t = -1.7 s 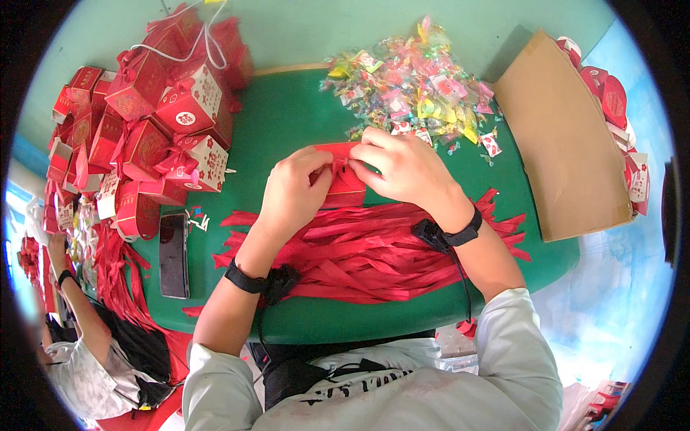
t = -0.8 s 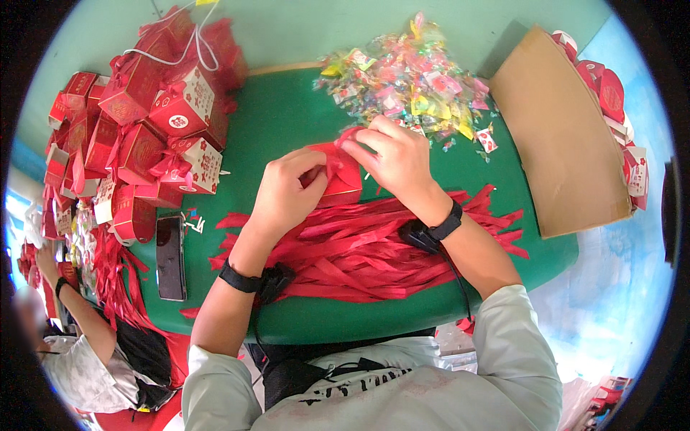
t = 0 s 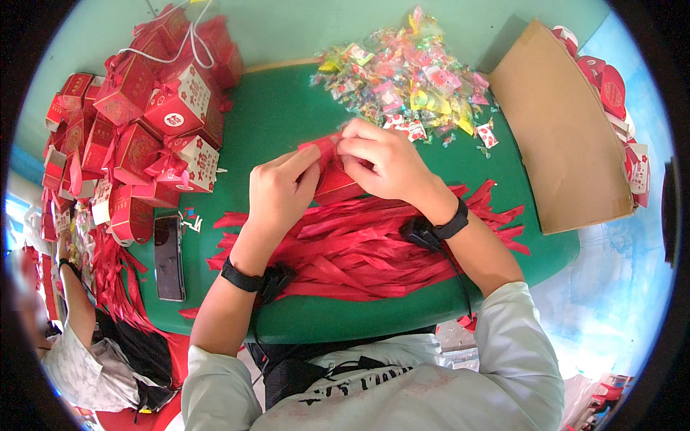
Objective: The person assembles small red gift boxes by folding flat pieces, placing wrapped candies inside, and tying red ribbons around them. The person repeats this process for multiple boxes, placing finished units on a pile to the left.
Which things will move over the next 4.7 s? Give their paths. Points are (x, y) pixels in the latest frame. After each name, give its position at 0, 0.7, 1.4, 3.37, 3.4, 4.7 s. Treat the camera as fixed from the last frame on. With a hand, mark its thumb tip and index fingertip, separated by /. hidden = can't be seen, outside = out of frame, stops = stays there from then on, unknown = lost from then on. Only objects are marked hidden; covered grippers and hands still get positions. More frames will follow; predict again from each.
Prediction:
red gift box: (333, 172) (334, 166) (331, 169) (333, 162) stops
left hand: (314, 161)/(317, 152) (284, 153)/(293, 149) (307, 155)/(307, 146) (299, 148)/(294, 151) (299, 148)/(294, 150) (295, 153)/(286, 169)
right hand: (343, 160)/(341, 155) (351, 145)/(359, 142) (340, 150)/(347, 139) (346, 141)/(355, 138) (345, 142)/(354, 140) (347, 136)/(358, 138)

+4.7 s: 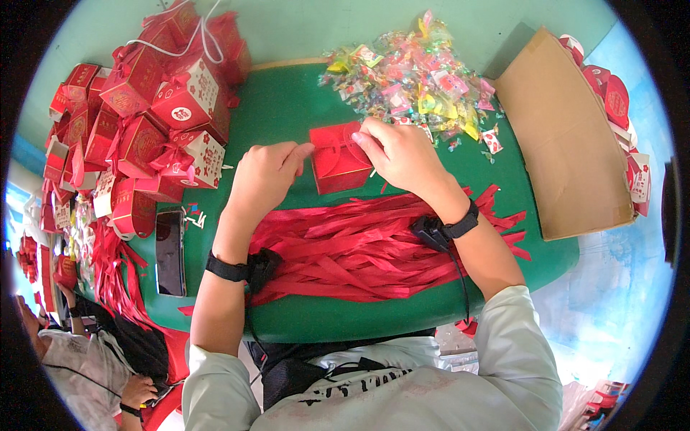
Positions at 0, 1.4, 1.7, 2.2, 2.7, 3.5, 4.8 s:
red ribbon: (336, 148) (331, 150) (333, 151) (338, 152) (330, 160) (337, 156) (334, 152)
left hand: (302, 152)/(291, 168) (287, 173)/(284, 172) (290, 183)/(284, 170) (317, 153)/(311, 151) (298, 173)/(294, 183) (318, 165)/(322, 154) (322, 156)/(325, 149)
right hand: (355, 137)/(366, 139) (353, 139)/(364, 140) (354, 139)/(365, 140) (352, 140)/(364, 141) (346, 148)/(359, 148) (355, 159)/(367, 155) (341, 162)/(347, 153)

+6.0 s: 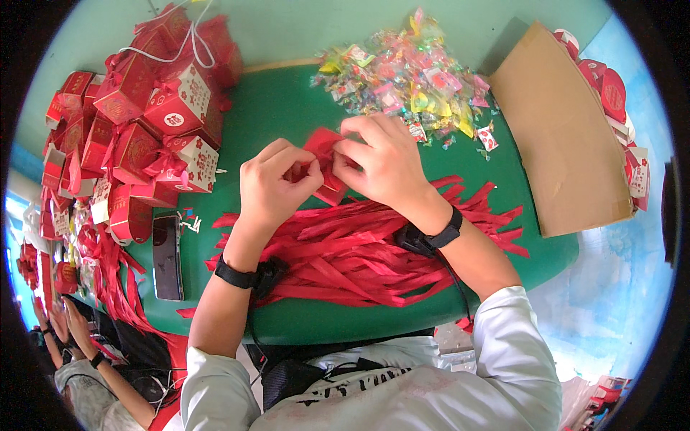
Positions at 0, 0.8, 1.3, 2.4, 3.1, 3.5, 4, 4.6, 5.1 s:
left hand: (311, 164)/(307, 163) (303, 162)/(300, 150) (296, 163)/(292, 159) (300, 166)/(299, 155) (282, 169)/(280, 160) (295, 166)/(289, 158) (300, 160)/(295, 154) (298, 162)/(298, 156) (306, 165)/(306, 177)
right hand: (339, 162)/(345, 154) (343, 154)/(353, 142) (345, 153)/(352, 150) (349, 154)/(357, 149) (351, 156)/(359, 151) (354, 156)/(358, 150) (363, 155)/(368, 149) (365, 160)/(368, 151) (369, 160)/(375, 148)

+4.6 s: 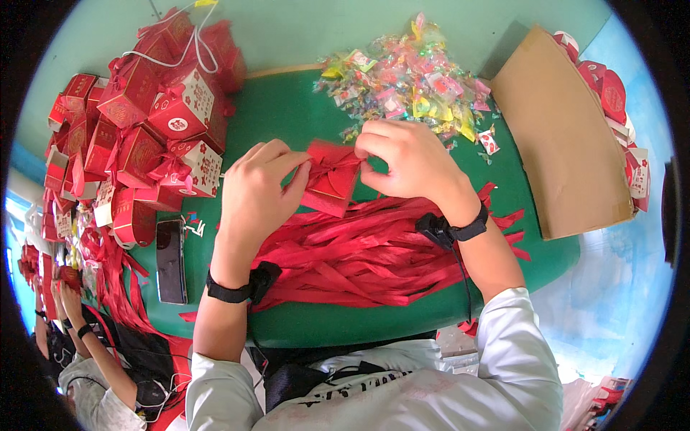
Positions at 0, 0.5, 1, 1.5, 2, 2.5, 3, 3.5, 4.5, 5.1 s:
red gift box: (329, 180) (335, 183) (339, 178) (341, 176) (342, 169) (340, 169) (340, 171) (337, 170) (333, 168) (355, 137)
red ribbon: (329, 168) (334, 172) (338, 167) (341, 158) (340, 154) (338, 159) (341, 159) (340, 160) (332, 161) (350, 126)
left hand: (300, 168)/(300, 162) (308, 170)/(308, 182) (305, 165)/(308, 181) (304, 162)/(303, 171) (302, 163)/(300, 170) (302, 164)/(299, 170) (303, 163)/(304, 172) (303, 159)/(307, 170) (305, 162)/(295, 168) (299, 147)/(294, 138)
right hand: (367, 165)/(370, 156) (370, 165)/(376, 153) (374, 159)/(381, 148) (371, 138)/(365, 140) (365, 127)/(362, 132) (361, 136)/(361, 126) (356, 143)/(361, 129) (355, 151)/(362, 134) (354, 152)/(363, 144) (380, 164)/(377, 94)

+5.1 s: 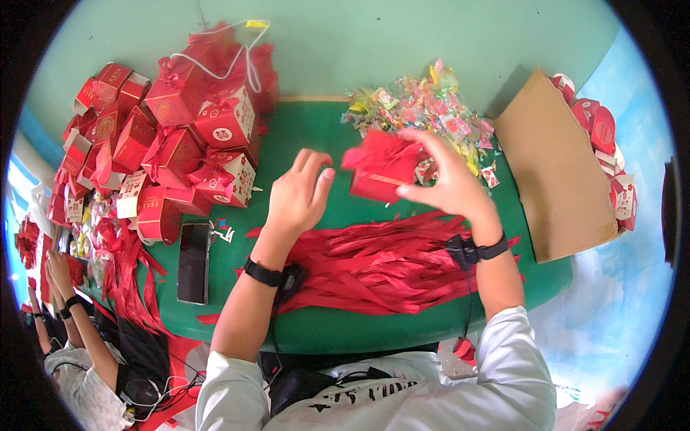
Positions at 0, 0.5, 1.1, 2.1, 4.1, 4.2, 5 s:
red gift box: (383, 167) (332, 109) (307, 89) (298, 92) (334, 90) stops
red ribbon: (379, 157) (328, 100) (303, 80) (297, 80) (335, 79) stops
red and white gift box: hidden hidden hidden hidden (620, 201) (624, 204) (531, 125)
left hand: (333, 171)/(328, 163) (340, 209)/(338, 185) (342, 216)/(340, 186) unknown
right hand: (402, 191)/(404, 132) (367, 115)/(358, 75) (323, 97)/(316, 76) (321, 107)/(313, 84) (615, 181)/(623, 170) (616, 179)/(625, 169) (533, 139)/(562, 87)

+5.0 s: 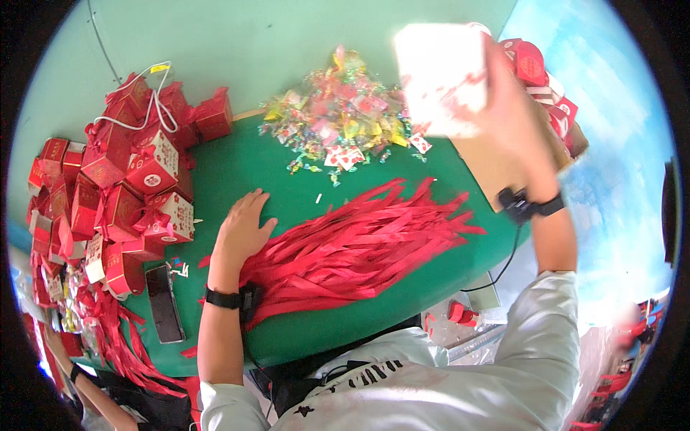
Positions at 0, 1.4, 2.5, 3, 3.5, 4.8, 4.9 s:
red and white gift box: (442, 81) (288, 191) (292, 195) (289, 195) stops
left hand: (273, 220)/(266, 193) (269, 200)/(265, 199) (299, 221)/(269, 166) (293, 218)/(259, 177) (294, 216)/(260, 160) (293, 214)/(270, 169) (294, 213)/(270, 168)
right hand: (448, 93)/(471, 33) (309, 211)/(300, 172) (299, 199)/(299, 177) (327, 178)/(317, 166) (313, 184)/(298, 163) (355, 156)/(339, 142) (353, 157)/(334, 144)

